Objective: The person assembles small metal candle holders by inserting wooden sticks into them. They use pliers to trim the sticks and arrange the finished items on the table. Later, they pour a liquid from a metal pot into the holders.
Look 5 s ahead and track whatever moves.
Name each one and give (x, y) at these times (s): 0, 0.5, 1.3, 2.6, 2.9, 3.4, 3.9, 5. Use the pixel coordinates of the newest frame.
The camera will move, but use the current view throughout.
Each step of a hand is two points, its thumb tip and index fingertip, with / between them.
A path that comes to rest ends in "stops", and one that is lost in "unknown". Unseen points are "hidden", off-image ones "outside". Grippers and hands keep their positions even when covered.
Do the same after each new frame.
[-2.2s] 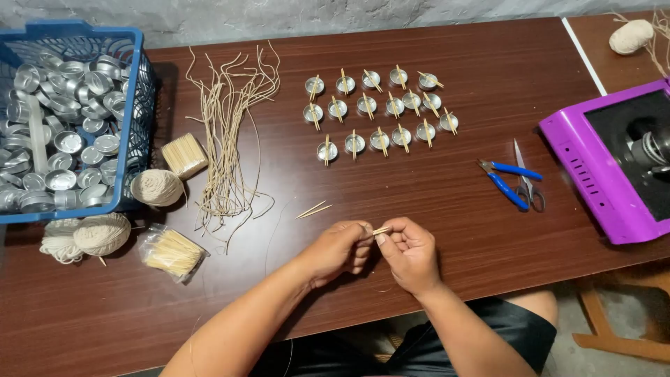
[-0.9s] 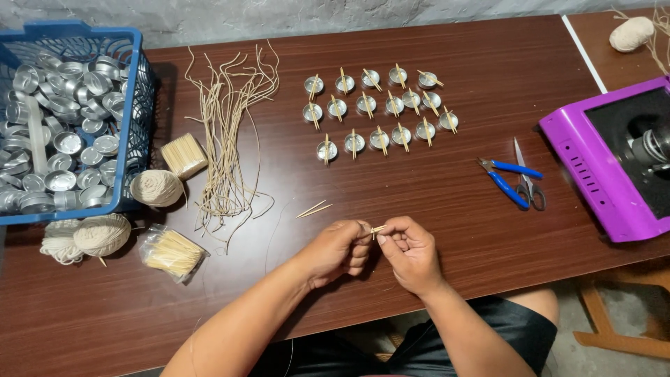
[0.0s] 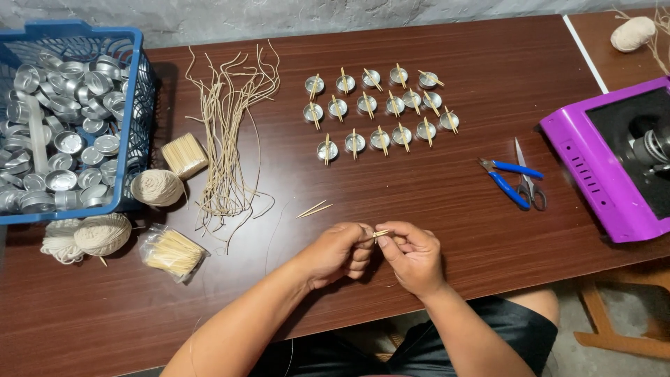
pair of wooden toothpicks with wick: (379, 234) (379, 245) (371, 227) (367, 229) (370, 242) (367, 240) (374, 238) (370, 226)
long thin copper wire: (268, 251) (264, 251) (261, 260) (253, 265) (292, 345) (307, 345) (309, 339) (321, 317)
left hand: (374, 236)/(359, 242) (373, 246)/(354, 248) (362, 229)/(353, 245) (358, 228)/(350, 244) (363, 238)/(351, 251) (361, 238)/(349, 253) (365, 235)/(355, 250) (360, 229)/(355, 249)
right hand: (376, 234)/(373, 228) (381, 238)/(375, 237) (378, 238)/(371, 236) (370, 242)/(367, 245) (374, 243)/(374, 246) (370, 239)/(367, 244) (372, 239)/(369, 242) (376, 236)/(372, 237)

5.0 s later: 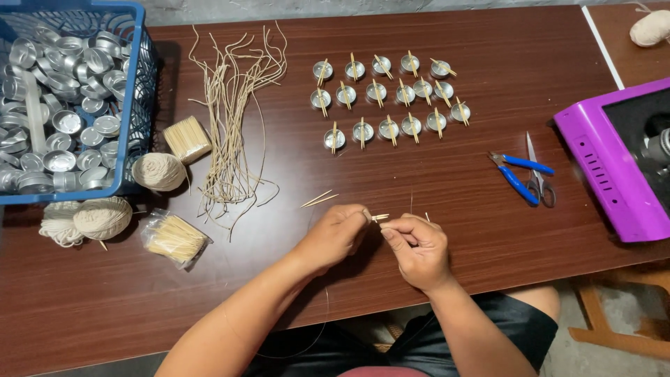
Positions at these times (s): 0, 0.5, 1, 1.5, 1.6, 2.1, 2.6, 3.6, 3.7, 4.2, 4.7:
pair of wooden toothpicks with wick: (378, 218) (374, 213) (373, 211) (373, 210) (372, 210) (376, 213) (377, 215) (364, 200) (360, 198) (372, 195) (387, 220)
blue-handled cutting pliers: (516, 171) (516, 171) (514, 175) (539, 172) (505, 216) (389, 260) (391, 258) (408, 295) (435, 310) (468, 194) (476, 200)
long thin copper wire: (327, 309) (342, 292) (342, 299) (257, 296) (256, 297) (258, 302) (259, 302) (292, 348) stops
left hand: (367, 220)/(362, 241) (363, 218)/(364, 235) (359, 216)/(359, 231) (360, 212)/(354, 229) (359, 210)/(351, 229) (367, 212)/(359, 234) (367, 214)/(360, 235) (348, 207)/(349, 222) (350, 207)/(344, 218) (366, 205)/(376, 216) (381, 223)/(386, 244)
right hand: (384, 229)/(380, 229) (441, 208)/(431, 195) (508, 198)/(517, 177) (544, 185)/(540, 175) (520, 228)/(498, 223) (403, 257)/(380, 258) (402, 253)/(388, 259) (418, 285)/(398, 296) (449, 301)/(430, 319) (461, 210)/(474, 201) (390, 233)/(382, 222)

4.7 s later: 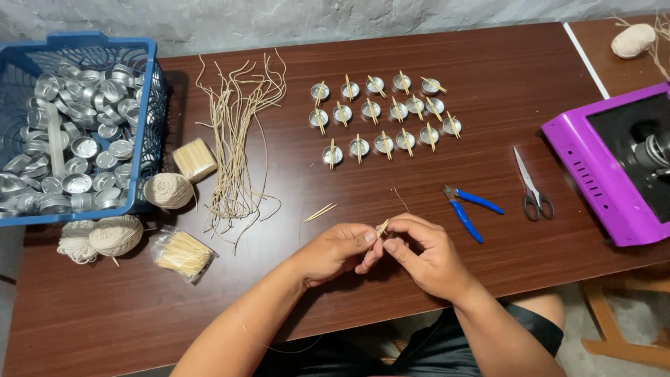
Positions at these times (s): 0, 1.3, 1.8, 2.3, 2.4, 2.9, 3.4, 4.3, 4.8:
pair of wooden toothpicks with wick: (382, 228) (384, 229) (384, 228) (384, 227) (382, 227) (379, 223) (370, 210) stops
left hand: (376, 232)/(382, 252) (378, 237)/(384, 252) (379, 236)/(384, 253) (381, 238)/(385, 230) (381, 239)/(382, 229) (376, 234)/(381, 231) (375, 219)/(376, 212) (373, 216)/(373, 211) (377, 218)/(377, 216)
right hand: (385, 241)/(377, 230) (403, 216)/(394, 216) (391, 221)/(384, 222) (392, 219)/(389, 223) (390, 217)/(388, 222) (389, 213)/(382, 219) (379, 221)/(374, 217) (374, 227)/(374, 234) (375, 228)/(377, 239)

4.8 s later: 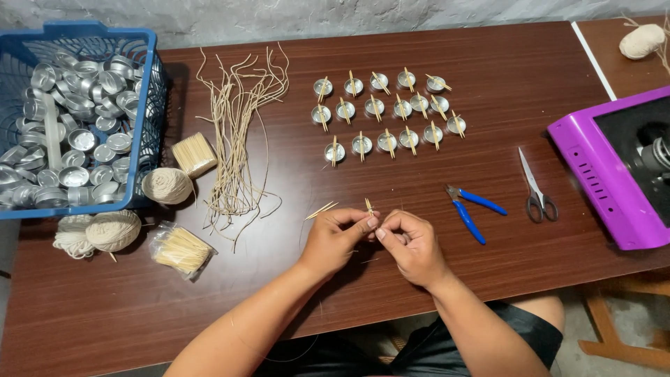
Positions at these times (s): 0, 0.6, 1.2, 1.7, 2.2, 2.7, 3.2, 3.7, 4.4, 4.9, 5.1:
pair of wooden toothpicks with wick: (371, 210) (372, 213) (370, 210) (371, 212) (373, 212) (370, 210) (385, 205) (380, 210) (420, 224) (632, 177) (604, 172)
long thin copper wire: (289, 359) (289, 359) (289, 359) (289, 359) (289, 359) (289, 359) (289, 359) (289, 359) outside (425, 252) (550, 280)
left hand: (379, 218)/(379, 216) (380, 222)/(379, 219) (380, 219)/(380, 216) (382, 219)/(381, 217) (382, 222)/(381, 219) (378, 219)/(377, 215) (366, 222)/(367, 219) (324, 220)/(312, 214) (334, 219)/(339, 216) (324, 270)/(322, 285) (270, 274)/(258, 297)
right hand: (377, 228)/(379, 240) (376, 229)/(380, 243) (381, 230)/(381, 240) (377, 230)/(381, 241) (375, 231)/(380, 243) (379, 230)/(382, 236) (388, 219)/(387, 226) (388, 223)/(386, 229) (418, 233)/(416, 233) (609, 203)/(609, 210) outside

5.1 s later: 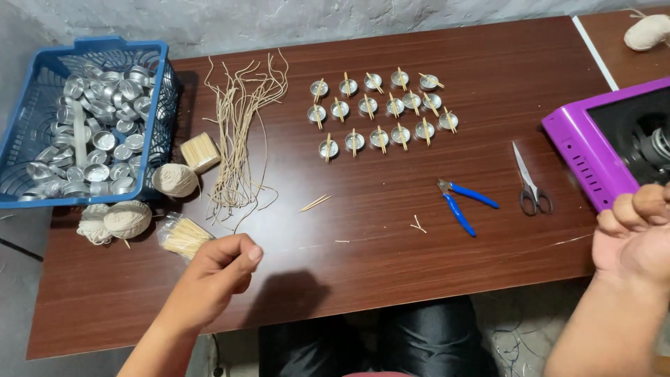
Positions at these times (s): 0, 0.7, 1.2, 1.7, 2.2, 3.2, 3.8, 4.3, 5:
pair of wooden toothpicks with wick: (575, 156) (525, 151) (393, 175) stops
long thin copper wire: (502, 251) (328, 290) (347, 303) (347, 285) hidden hidden (343, 335) (353, 323) (366, 308)
left hand: (257, 251)/(246, 272) (294, 298)/(286, 317) (336, 309)/(332, 324) (338, 288)/(334, 305) (351, 355)/(372, 374) (375, 330)/(364, 349) (267, 308)/(288, 255) outside/(335, 330) (344, 287)/(360, 284)
right hand: outside/(669, 209) (528, 166)/(523, 168) (404, 180)/(407, 183) (407, 265)/(376, 244) (381, 278)/(380, 289) (409, 283)/(412, 293) outside (370, 357)/(367, 362) (373, 330)/(373, 334)

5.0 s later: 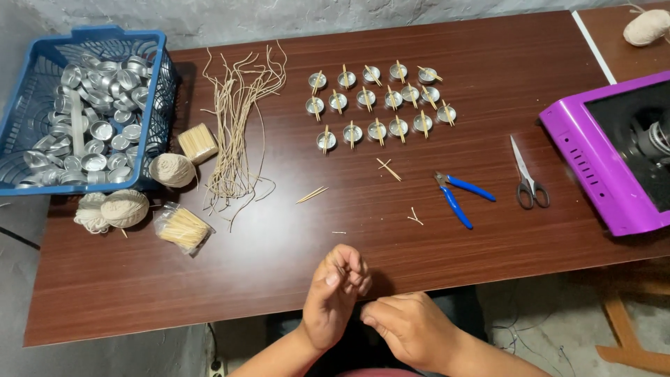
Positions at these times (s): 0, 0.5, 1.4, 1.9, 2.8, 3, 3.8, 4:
long thin copper wire: (361, 296) (377, 303) hidden hidden (402, 270) (490, 214) (525, 194) (525, 194)
left hand: (338, 274)/(355, 272) (350, 281)/(350, 318) (412, 340)/(400, 365) (406, 305)/(383, 335) (399, 283)/(390, 255) (390, 290)/(382, 268) (361, 286)/(357, 290) (235, 205)/(235, 204)
right hand: (368, 319)/(368, 323) (383, 308)/(382, 314) (393, 312)/(390, 315) (401, 312)/(395, 312) (425, 274)/(418, 267) (516, 218)/(516, 207) (484, 222)/(482, 220) (467, 225)/(466, 226)

